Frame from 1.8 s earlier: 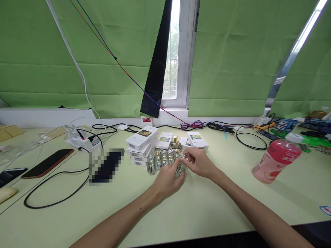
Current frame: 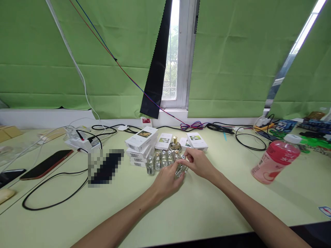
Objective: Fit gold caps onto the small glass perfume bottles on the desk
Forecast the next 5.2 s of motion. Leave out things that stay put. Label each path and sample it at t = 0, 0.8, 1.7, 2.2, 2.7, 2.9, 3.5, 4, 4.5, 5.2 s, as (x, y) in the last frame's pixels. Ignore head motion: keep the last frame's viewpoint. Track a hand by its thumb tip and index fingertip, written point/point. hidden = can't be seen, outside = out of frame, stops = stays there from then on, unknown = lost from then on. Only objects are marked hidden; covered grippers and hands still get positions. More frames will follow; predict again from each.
left hand: (182, 172)/(182, 167) (183, 172)/(183, 168) (183, 173)/(183, 167) (183, 173)/(184, 165) (183, 173)/(185, 165) (183, 173)/(183, 167) (183, 173)/(184, 166) (183, 172)/(184, 167) (185, 173)/(180, 173) (187, 177)/(176, 177)

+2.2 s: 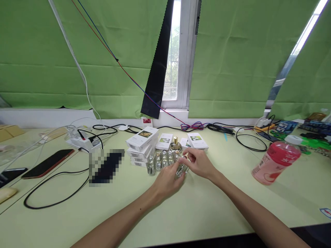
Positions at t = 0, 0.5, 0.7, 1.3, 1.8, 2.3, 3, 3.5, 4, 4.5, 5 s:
small glass perfume bottle: (182, 169) (182, 168) (182, 168) (181, 169) (181, 168) (181, 169) (182, 169) (184, 166) (189, 169) (195, 161) (197, 158)
small gold cap: (186, 156) (184, 158) (184, 157) (185, 158) (184, 157) (185, 158) (185, 158) (186, 154) (189, 157) (196, 150) (197, 148)
left hand: (184, 173)/(185, 165) (183, 173)/(185, 165) (183, 173)/(184, 167) (184, 173)/(185, 166) (184, 173)/(185, 167) (185, 174)/(180, 173) (187, 177)/(177, 178) (188, 177)/(176, 179) (189, 179)/(185, 178) (187, 179)/(186, 181) (186, 179)/(183, 184)
right hand: (181, 158)/(184, 158) (183, 160)/(185, 161) (182, 161)/(186, 161) (181, 163)/(181, 159) (181, 162)/(186, 162) (179, 162)/(188, 162) (179, 163)/(190, 163) (184, 152)/(186, 159) (189, 157)/(190, 161) (196, 152)/(195, 154) (197, 148)/(196, 150)

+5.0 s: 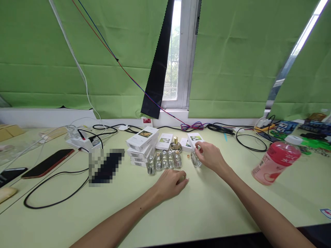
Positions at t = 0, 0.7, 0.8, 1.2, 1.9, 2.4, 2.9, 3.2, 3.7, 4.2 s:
left hand: (186, 179)/(183, 184) (186, 180)/(182, 185) (186, 180)/(182, 186) (186, 180)/(181, 186) (186, 181)/(181, 186) (186, 181)/(183, 186) (186, 180)/(184, 185) (186, 180)/(183, 185) (180, 169)/(180, 172) (179, 167)/(177, 159)
right hand: (197, 148)/(196, 150) (188, 156)/(186, 154) (188, 159)/(185, 152) (187, 166)/(186, 153) (186, 165)/(182, 154) (180, 160)/(180, 148) (180, 164)/(177, 150) (179, 164)/(177, 152) (182, 165)/(177, 153) (185, 170)/(178, 152)

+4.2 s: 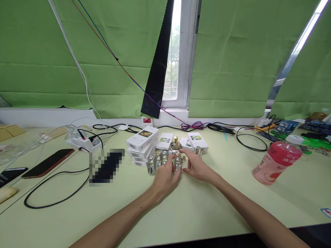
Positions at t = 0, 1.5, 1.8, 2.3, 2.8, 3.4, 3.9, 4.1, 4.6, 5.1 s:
right hand: (185, 169)/(178, 152) (184, 164)/(181, 167) (185, 164)/(179, 163) (186, 154)/(181, 152) (185, 154)/(180, 152) (185, 155)/(180, 155) (185, 156)/(180, 155) stops

